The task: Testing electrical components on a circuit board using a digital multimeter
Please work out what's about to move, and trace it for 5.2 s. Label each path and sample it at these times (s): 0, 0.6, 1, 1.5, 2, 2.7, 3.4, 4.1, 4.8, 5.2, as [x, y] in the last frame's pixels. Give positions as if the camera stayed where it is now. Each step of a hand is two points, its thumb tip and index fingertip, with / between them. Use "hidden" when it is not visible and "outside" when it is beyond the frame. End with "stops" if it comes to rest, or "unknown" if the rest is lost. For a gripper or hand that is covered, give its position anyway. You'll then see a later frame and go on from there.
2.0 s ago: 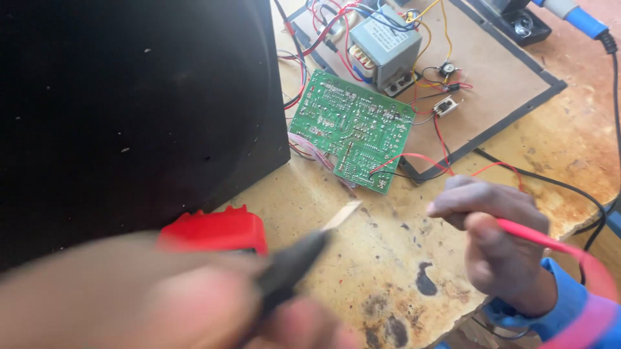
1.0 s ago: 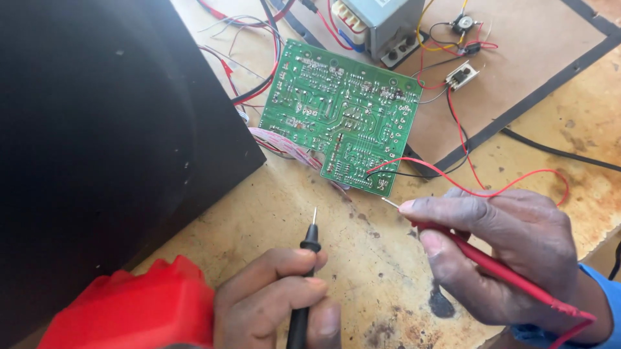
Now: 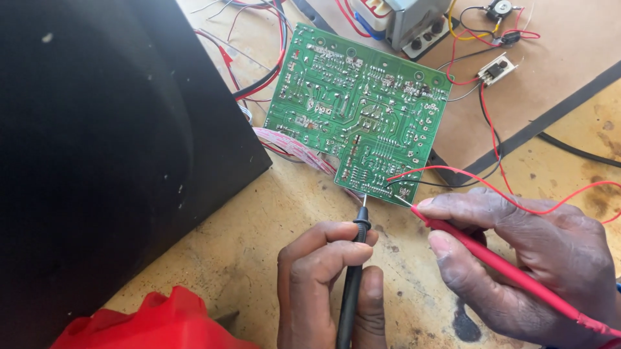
black multimeter probe: [352, 283] [351, 275] [352, 276] [352, 277] [351, 276] [346, 274] [351, 270] [349, 269] [349, 287] [352, 292]
red multimeter probe: [495, 262] [485, 254] [486, 254] [478, 264] [477, 261] [476, 260] [478, 260] [479, 260] [465, 215] [467, 219]
left hand: [369, 273]/[368, 255] [365, 275]/[366, 257] [368, 278]/[369, 260] [369, 275]/[372, 257] [367, 277]/[371, 254] [362, 275]/[366, 253] [364, 268]/[373, 248] [362, 265]/[375, 244] [357, 280]/[366, 251] [358, 280]/[371, 253]
right hand: [437, 238]/[428, 205] [430, 237]/[423, 200] [429, 240]/[426, 206] [426, 246]/[416, 208] [424, 245]/[416, 207] [424, 245]/[417, 208] [423, 242]/[417, 207] [422, 240]/[415, 208] [439, 218]/[433, 188] [435, 218]/[428, 187]

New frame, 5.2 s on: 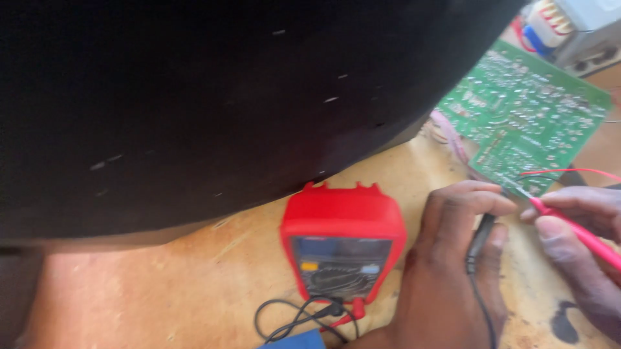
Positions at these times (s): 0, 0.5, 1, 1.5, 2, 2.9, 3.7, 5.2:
black multimeter probe: [482, 236] [481, 221] [480, 223] [483, 223] [483, 221] [488, 233] [485, 225] [487, 228]
red multimeter probe: [584, 235] [594, 266] [587, 265] [587, 268] [584, 265] [585, 230] [593, 216] [603, 240]
left hand: [494, 225]/[509, 210] [501, 216]/[506, 216] [498, 225]/[500, 216] [502, 221]/[507, 218] [499, 218]/[509, 217] [499, 230]/[515, 212] [492, 229]/[504, 223] [498, 229]/[512, 218]
right hand: [547, 226]/[545, 197] [535, 236]/[534, 204] [534, 241]/[531, 204] [530, 239]/[528, 209] [530, 237]/[528, 209] [549, 220]/[545, 195] [553, 206]/[555, 181] [548, 222]/[553, 189]

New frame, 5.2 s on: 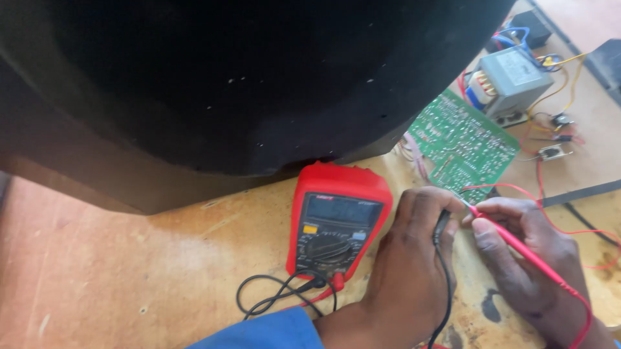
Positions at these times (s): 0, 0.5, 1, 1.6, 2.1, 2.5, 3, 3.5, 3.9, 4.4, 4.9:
black multimeter probe: [442, 221] [444, 219] [446, 217] [452, 216] [510, 260] [492, 281] [530, 271] [503, 270] [567, 249] [517, 257] [516, 261]
red multimeter probe: [516, 244] [513, 246] [514, 253] [520, 257] [541, 260] [531, 258] [444, 228] [433, 215] [396, 208] [432, 225] [433, 224]
left hand: [450, 221]/[460, 214] [453, 216]/[464, 208] [457, 214]/[463, 210] [472, 214]/[465, 213] [514, 265]/[524, 280] [516, 237]/[506, 238] [470, 209]/[463, 214] [452, 206]/[444, 205] [429, 202]/[422, 206] [459, 220]/[454, 200] [451, 216]/[451, 199]
right hand: [481, 230]/[484, 206] [478, 228]/[477, 209] [480, 231]/[471, 214] [480, 239]/[480, 214] [550, 264]/[470, 235] [506, 276]/[466, 236] [535, 278]/[495, 258] [466, 239]/[477, 247] [572, 254]/[532, 233] [487, 242]/[492, 217] [486, 244]/[481, 217]

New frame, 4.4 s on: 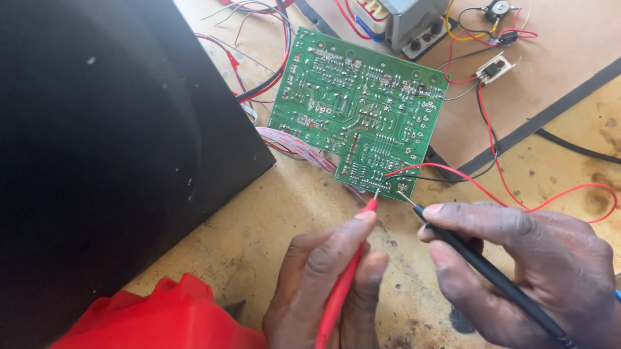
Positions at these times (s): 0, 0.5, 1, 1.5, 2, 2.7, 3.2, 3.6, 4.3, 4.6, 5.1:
black multimeter probe: [480, 264] [483, 262] [483, 261] [481, 260] [474, 258] [472, 256] stops
left hand: [380, 255]/[370, 219] [369, 251]/[367, 216] [368, 248]/[371, 217] stops
right hand: [438, 248]/[436, 207] [439, 246]/[426, 203] [435, 242]/[420, 206] [433, 244]/[418, 207] [427, 244]/[418, 203] [422, 244]/[416, 202] stops

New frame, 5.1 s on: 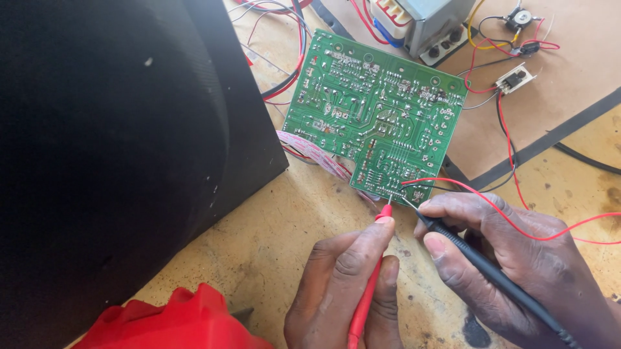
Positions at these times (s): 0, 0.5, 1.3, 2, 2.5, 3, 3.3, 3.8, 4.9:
black multimeter probe: [485, 266] [487, 266] [491, 262] [487, 261] [483, 259] [558, 314] outside [519, 113] [500, 111]
red multimeter probe: [370, 284] [371, 285] [374, 288] [375, 287] [374, 280] [374, 281] [372, 286] [377, 287] [386, 297]
left hand: [390, 258]/[393, 223] [390, 258]/[395, 226] [386, 270]/[393, 225] [388, 273]/[394, 228] [387, 273]/[393, 223] [388, 274]/[395, 223] [388, 270]/[393, 224] [395, 261]/[395, 219] [394, 257]/[399, 223]
right hand: [435, 250]/[428, 208] [436, 252]/[429, 209] [440, 240]/[432, 198] [438, 241]/[429, 204] [434, 241]/[425, 205] [484, 275]/[472, 234] [575, 214]/[553, 146] [451, 152]/[425, 119] [451, 144]/[419, 149]

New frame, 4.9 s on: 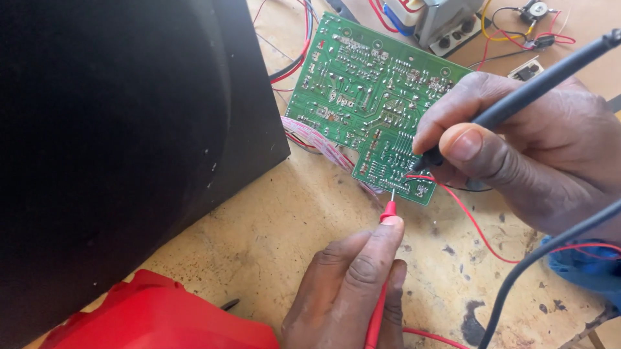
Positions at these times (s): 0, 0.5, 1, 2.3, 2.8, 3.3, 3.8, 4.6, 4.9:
black multimeter probe: [509, 105] [500, 117] [485, 116] hidden hidden [492, 122] [476, 129] [437, 141] [440, 137]
red multimeter probe: [380, 296] [383, 295] [382, 296] [382, 283] [384, 284] [385, 289] [388, 297] [393, 289] [396, 283]
left hand: [391, 255]/[398, 219] [390, 252]/[399, 219] [394, 254]/[397, 218] [382, 269]/[399, 217] [385, 274]/[401, 220] [388, 268]/[403, 220] [396, 272]/[402, 224] [397, 287]/[393, 219] [404, 283]/[402, 218]
right hand: [456, 138]/[422, 143] [446, 147]/[414, 152] [427, 155]/[404, 156] unknown

